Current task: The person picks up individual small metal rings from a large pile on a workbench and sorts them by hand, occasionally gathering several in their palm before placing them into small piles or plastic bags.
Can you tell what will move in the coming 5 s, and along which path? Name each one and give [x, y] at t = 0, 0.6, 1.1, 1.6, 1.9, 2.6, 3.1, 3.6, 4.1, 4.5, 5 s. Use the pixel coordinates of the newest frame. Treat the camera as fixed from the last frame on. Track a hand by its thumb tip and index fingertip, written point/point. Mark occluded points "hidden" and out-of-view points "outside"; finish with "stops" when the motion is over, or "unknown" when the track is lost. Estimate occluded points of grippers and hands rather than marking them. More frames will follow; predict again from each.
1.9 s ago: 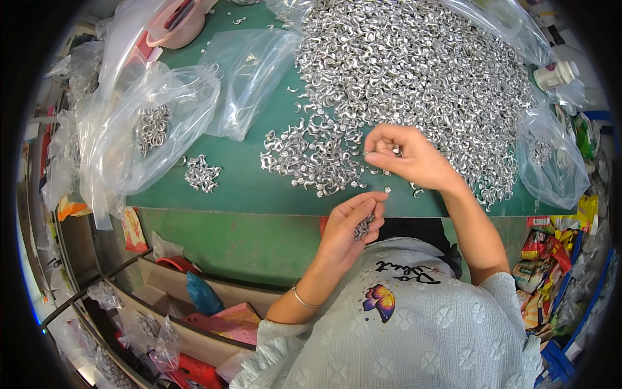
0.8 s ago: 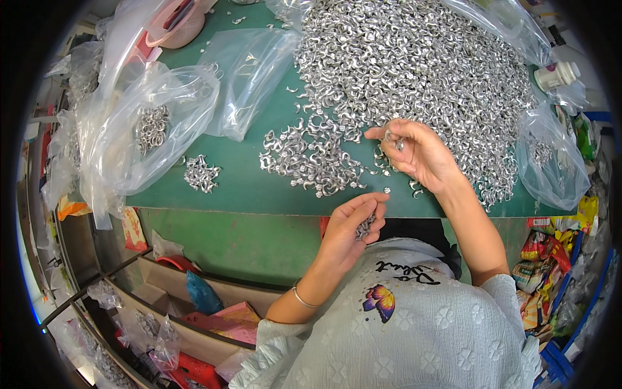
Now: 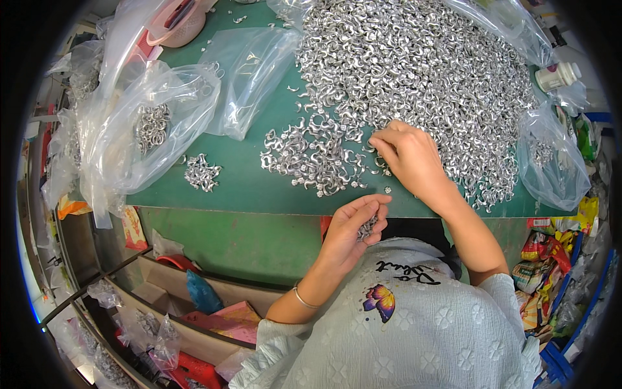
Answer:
handful of small silver metal pieces: [366, 229] [370, 228] [371, 229] [371, 229] [372, 229] [373, 231] [373, 233] [374, 234] [369, 220] [368, 216] [374, 231]
few small curved silver metal pieces: [394, 139] [391, 142] [392, 142] [393, 143] [394, 143] hidden hidden [361, 175] [377, 172] hidden hidden
left hand: [376, 203]/[388, 199] [378, 204]/[392, 203] [377, 202]/[390, 218] stops
right hand: [376, 142]/[378, 143] [375, 148]/[375, 140] [380, 153]/[381, 148] [380, 157]/[389, 153] [394, 137]/[392, 147] [360, 179]/[359, 169] [360, 189]/[352, 178] [357, 184]/[353, 169] [383, 146]/[366, 171] [375, 183]/[363, 188] [369, 170]/[363, 163]

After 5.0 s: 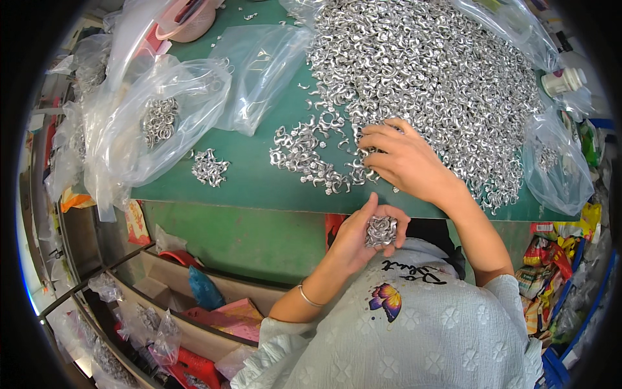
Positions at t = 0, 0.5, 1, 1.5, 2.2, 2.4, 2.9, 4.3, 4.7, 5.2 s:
left hand: [384, 200]/[405, 211] [385, 201]/[405, 209] [397, 216]/[409, 214] [399, 225]/[411, 231] [377, 196]/[393, 201] [384, 201]/[399, 208] [389, 207]/[403, 216] [390, 203]/[403, 212] [391, 204]/[404, 213] [387, 201]/[400, 211]
right hand: [377, 170]/[371, 163] [358, 161]/[359, 149] [384, 155]/[384, 146] [379, 177]/[375, 165] [382, 172]/[379, 154] [384, 173]/[380, 152] [370, 181]/[366, 151] [377, 169]/[363, 135] [350, 131]/[349, 123] [347, 131]/[350, 126]

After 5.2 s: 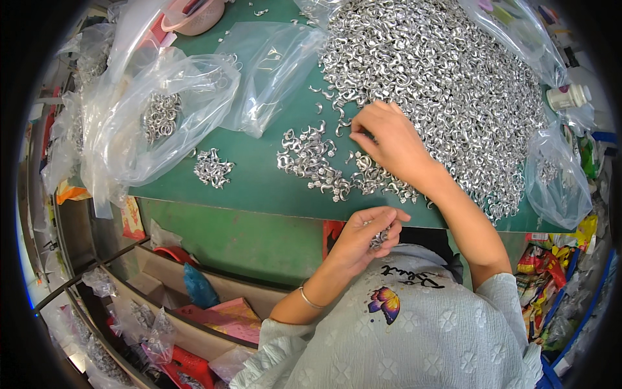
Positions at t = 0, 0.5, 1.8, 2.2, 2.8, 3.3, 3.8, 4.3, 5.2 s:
handful of small silver metal pieces: [378, 238] [372, 230] [373, 232] [372, 232] [372, 232] [370, 229] [365, 215] [365, 211] [371, 221]
few small curved silver metal pieces: hidden hidden [378, 140] [375, 137] [370, 132] [366, 128] [371, 159] [376, 154] hidden
left hand: [393, 210]/[405, 220] [379, 201]/[394, 205] [382, 203]/[396, 209] unknown
right hand: [356, 138]/[360, 132] [364, 137]/[365, 131] [368, 136]/[363, 133] [349, 153]/[356, 147] [337, 146]/[337, 136] [365, 123]/[353, 128] [381, 127]/[345, 137] [376, 151]/[355, 131] [388, 142]/[371, 129]

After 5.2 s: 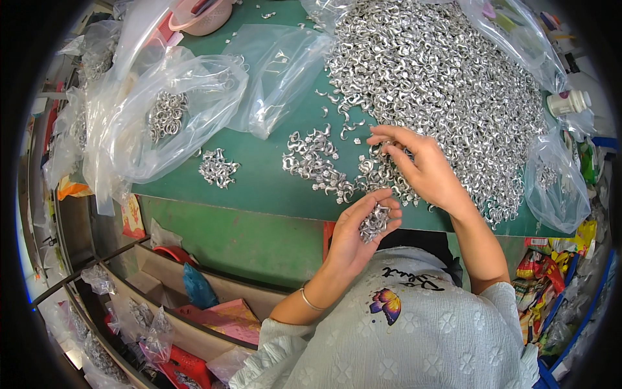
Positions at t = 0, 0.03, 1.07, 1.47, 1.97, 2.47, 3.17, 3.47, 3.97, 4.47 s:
handful of small silver metal pieces: [374, 223] [374, 223] [381, 233] [383, 237] [380, 236] [380, 227] [378, 238] [385, 238] [387, 240] [381, 233]
small curved silver metal piece: hidden hidden hidden [390, 169] [404, 158] hidden hidden hidden hidden hidden
right hand: [392, 146]/[375, 133] [392, 146]/[376, 133] [388, 176]/[391, 168] [390, 175]/[393, 168] [408, 157]/[401, 155] [414, 205]/[402, 198] [390, 172]/[384, 159] [415, 192]/[409, 169] [387, 188]/[376, 163] [405, 166]/[407, 139]

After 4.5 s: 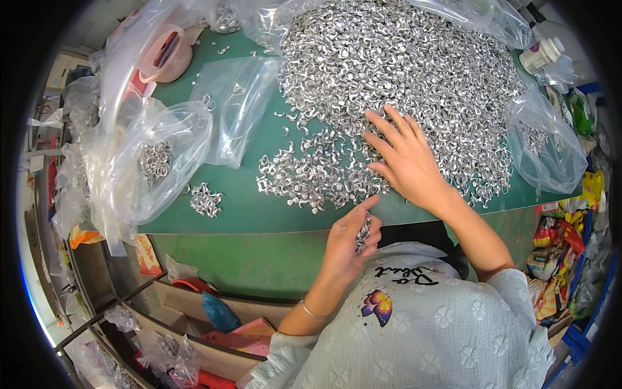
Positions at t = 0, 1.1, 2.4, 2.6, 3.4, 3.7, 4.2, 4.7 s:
left hand: [362, 207]/[376, 199] [358, 210]/[375, 205] [359, 203]/[374, 200] [368, 203]/[383, 202] [372, 212]/[389, 210] stops
right hand: [374, 165]/[369, 138] [343, 184]/[331, 164] [416, 3]/outside [383, 111]/[376, 81] [345, 94]/[360, 51] [337, 98]/[356, 52] [344, 108]/[344, 68] [343, 117]/[340, 88]

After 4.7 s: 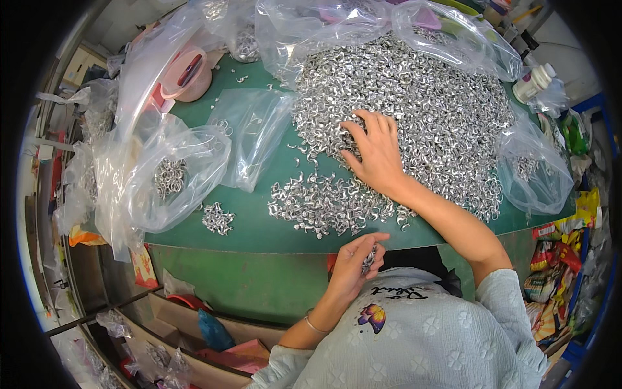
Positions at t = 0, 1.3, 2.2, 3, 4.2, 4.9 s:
left hand: [372, 238]/[387, 236] [376, 237]/[389, 237] [374, 240]/[386, 245] [374, 242]/[389, 249] [363, 234]/[378, 247] [362, 228]/[380, 235]
right hand: [347, 151]/[347, 125] [352, 182]/[353, 152] [353, 200]/[354, 171] [331, 218]/[326, 185] [357, 201]/[360, 192] [381, 232]/[374, 224]

